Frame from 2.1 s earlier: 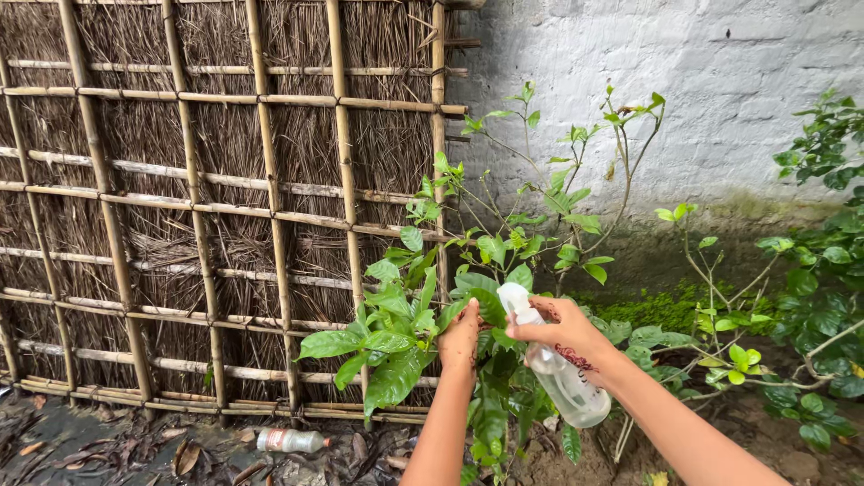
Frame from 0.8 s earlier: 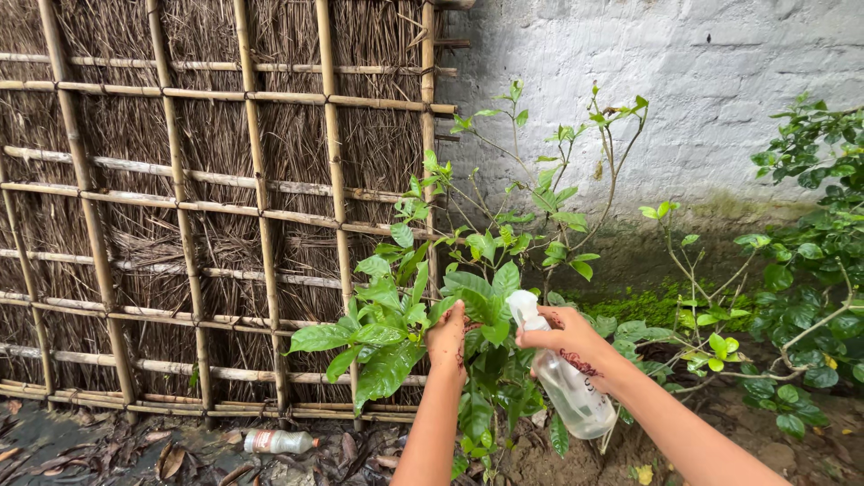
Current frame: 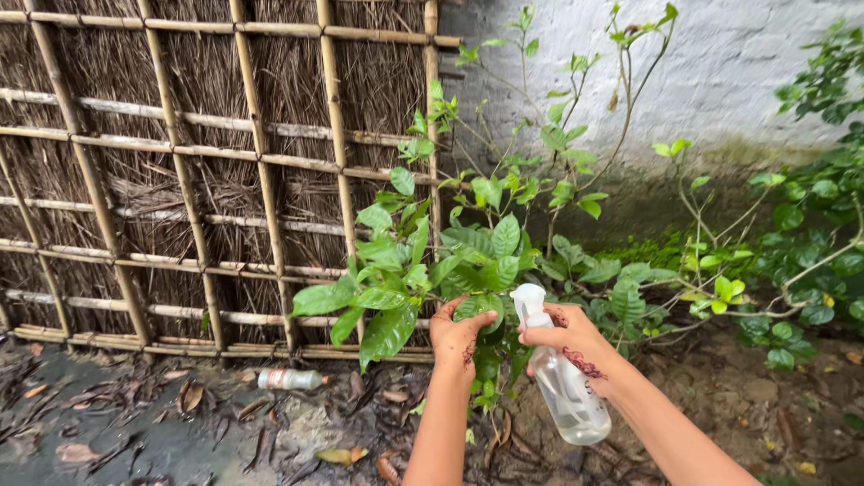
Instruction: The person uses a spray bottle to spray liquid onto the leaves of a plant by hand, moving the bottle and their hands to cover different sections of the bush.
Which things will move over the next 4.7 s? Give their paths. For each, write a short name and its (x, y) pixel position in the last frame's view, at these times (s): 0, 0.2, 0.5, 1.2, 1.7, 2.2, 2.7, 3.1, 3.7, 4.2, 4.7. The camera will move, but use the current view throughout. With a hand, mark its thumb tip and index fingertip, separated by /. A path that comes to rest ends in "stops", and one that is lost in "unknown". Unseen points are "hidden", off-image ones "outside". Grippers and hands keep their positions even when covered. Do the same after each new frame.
clear spray bottle with white nozzle: (559, 374) (561, 384) (557, 390) (551, 391) (560, 400) (566, 384) (563, 351) (573, 358) (572, 349) (539, 369) (536, 372)
left hand: (493, 316)/(470, 296) (484, 326)/(470, 303) (479, 335)/(472, 304) (475, 343)/(470, 307) (473, 338)/(468, 304) (472, 336)/(465, 300) (477, 329)/(471, 289) stops
right hand: (525, 336)/(517, 327) (522, 345)/(515, 341) (519, 353)/(513, 344) (512, 359)/(507, 347) (520, 371)/(517, 358) (527, 351)/(523, 338) (526, 320)/(526, 302) (534, 326)/(529, 318) (537, 317)/(533, 309) (499, 342)/(494, 336) (494, 345)/(492, 337)

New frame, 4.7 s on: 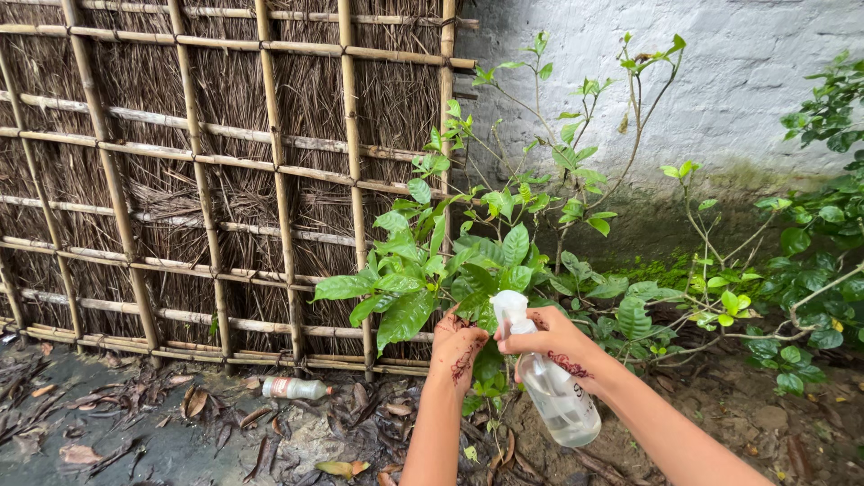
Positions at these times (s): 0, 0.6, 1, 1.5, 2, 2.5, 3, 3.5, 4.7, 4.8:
clear spray bottle with white nozzle: (547, 375) (549, 375) (554, 382) (555, 379) (567, 393) (544, 431) (530, 455) (526, 466) (506, 419) (501, 405)
left hand: (485, 333)/(477, 300) (485, 333)/(476, 299) (483, 332)/(475, 308) (483, 333)/(476, 302) (458, 341)/(449, 320) (491, 363)/(484, 340) (485, 369)/(477, 332) (483, 373)/(474, 330) (473, 309)/(474, 297) (475, 291)/(473, 283)
right hand: (506, 348)/(504, 342) (512, 346)/(509, 343) (513, 347)/(510, 345) (515, 343)/(516, 345) (525, 352)/(523, 337) (518, 388)/(523, 376) (501, 411)/(505, 402) (503, 423)/(507, 413) (489, 375)/(494, 361) (484, 360)/(491, 345)

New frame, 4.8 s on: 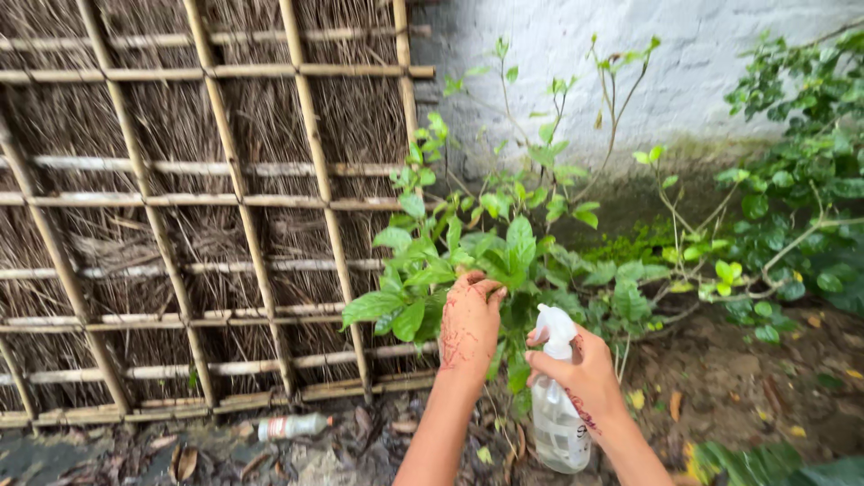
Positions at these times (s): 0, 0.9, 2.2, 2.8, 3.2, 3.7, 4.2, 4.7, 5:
clear spray bottle with white nozzle: (558, 396) (520, 344) (653, 371) (718, 449) (682, 374) (628, 362) (608, 368) (605, 348) (608, 352)
left hand: (502, 291)/(497, 284) (460, 249)/(468, 255) (529, 289)/(525, 283) (458, 378)/(462, 369) (541, 405)/(548, 407) (548, 329)/(528, 334) (543, 346)/(521, 336) stops
right hand: (532, 356)/(533, 340) (493, 315)/(495, 301) (648, 312)/(651, 297) (708, 382)/(701, 366) (666, 328)/(663, 320) (600, 340)/(597, 331) (579, 344)/(576, 344) (575, 323)/(572, 326) (574, 329)/(572, 327)

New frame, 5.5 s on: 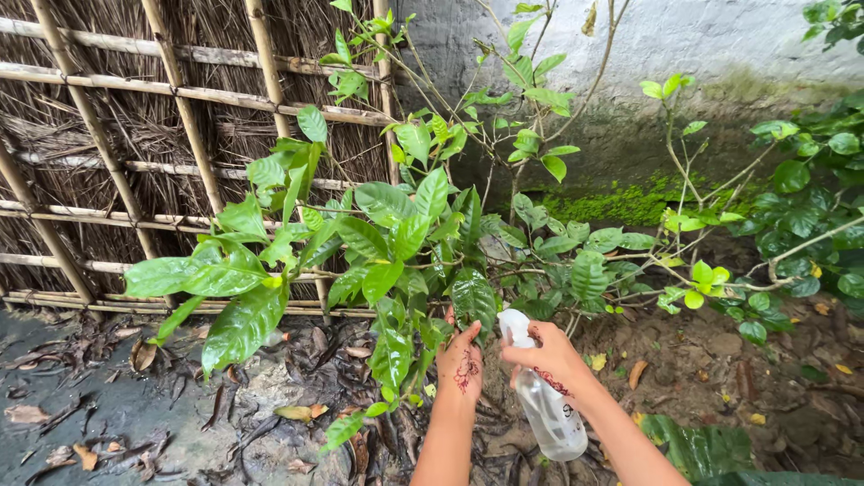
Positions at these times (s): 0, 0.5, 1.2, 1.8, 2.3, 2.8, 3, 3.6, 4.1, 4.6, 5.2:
clear spray bottle with white nozzle: (541, 390) (550, 400) (551, 413) (546, 382) (530, 398) (518, 401) (519, 401) (535, 408) (563, 403) (721, 415) (751, 425)
left hand: (479, 326)/(458, 300) (479, 328)/(456, 310) (476, 325)/(454, 311) (473, 326)/(447, 316) (472, 336)/(453, 314) (447, 332)/(440, 308) (451, 334)/(443, 310) (448, 331)/(437, 307) (482, 327)/(477, 307) (627, 286)/(627, 281) (661, 275)/(673, 278)
right hand: (506, 355)/(505, 348) (512, 364)/(513, 362) (512, 379)/(515, 373) (512, 344)/(514, 340) (489, 369)/(485, 354) (475, 374)/(472, 358) (479, 371)/(479, 362) (493, 382)/(492, 369) (526, 364)/(526, 354) (694, 359)/(700, 355) (720, 368)/(725, 363)

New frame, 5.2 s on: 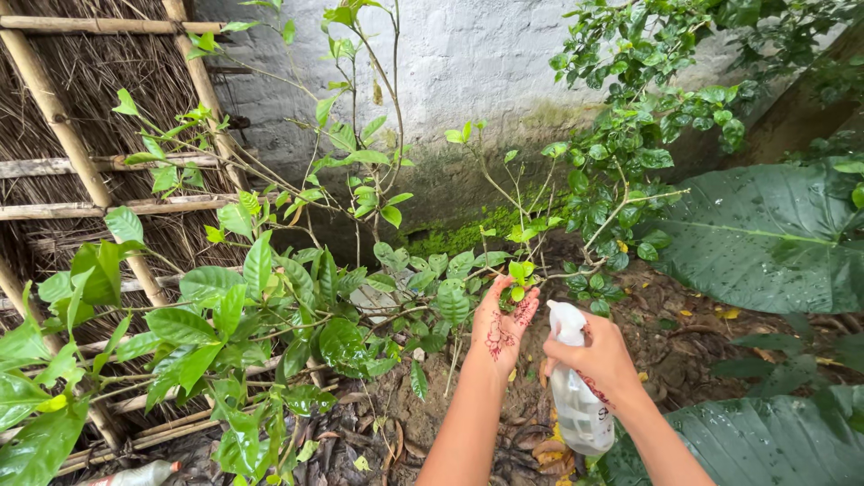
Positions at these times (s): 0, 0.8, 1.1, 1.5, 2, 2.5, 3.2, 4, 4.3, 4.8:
clear spray bottle with white nozzle: (578, 383) (565, 371) (568, 364) (572, 366) (570, 373) (571, 379) (577, 385) (569, 389) (549, 392) (514, 398)
left hand: (499, 279)/(510, 279) (497, 288)/(507, 285) (498, 288)/(507, 284) (497, 285)/(504, 285) (491, 287)/(498, 286) (510, 298)/(499, 292) (524, 312)/(501, 293) (522, 310)/(501, 293) (504, 314)/(484, 299) (434, 332)/(426, 329)
right hand: (547, 344)/(550, 339) (535, 331)/(540, 327) (540, 324)/(545, 319) (542, 326)/(544, 322) (538, 332)/(540, 326) (540, 337)/(539, 332) (540, 346)/(540, 343) (538, 347)/(541, 349) (514, 351)/(516, 347) (485, 359)/(484, 353)

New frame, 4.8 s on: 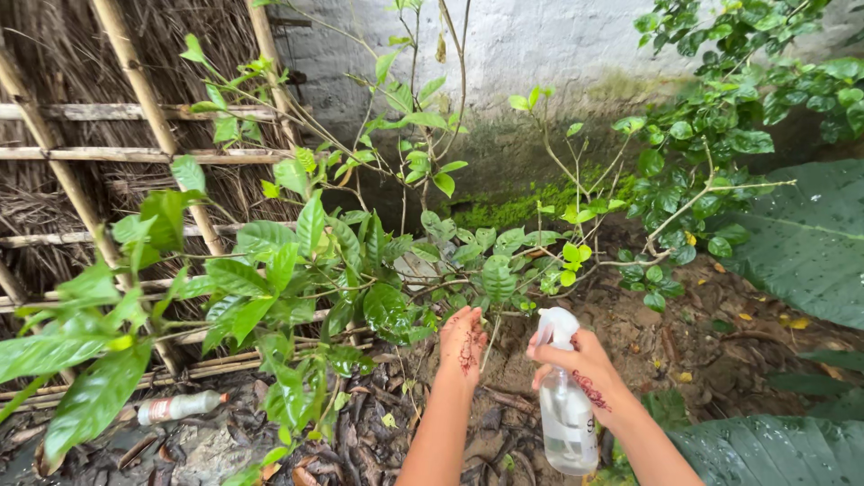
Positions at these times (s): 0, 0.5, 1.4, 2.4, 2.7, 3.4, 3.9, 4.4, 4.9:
clear spray bottle with white nozzle: (564, 397) (561, 384) (528, 366) (528, 368) (528, 366) (530, 374) (531, 388) (542, 392) (516, 374)
left hand: (477, 313)/(469, 309) (480, 311)/(477, 305) (481, 304)/(482, 316) (476, 299)/(486, 301) (477, 295)/(486, 299) (474, 290)/(485, 293) (465, 293)/(476, 295) stops
right hand: (536, 352)/(534, 344) (531, 352)/(532, 349) (503, 335)/(505, 332) (500, 335)/(506, 333) (502, 334)/(508, 335) (502, 341)/(507, 338) (504, 357)/(507, 353) (518, 356)/(525, 356) (489, 339)/(496, 337)

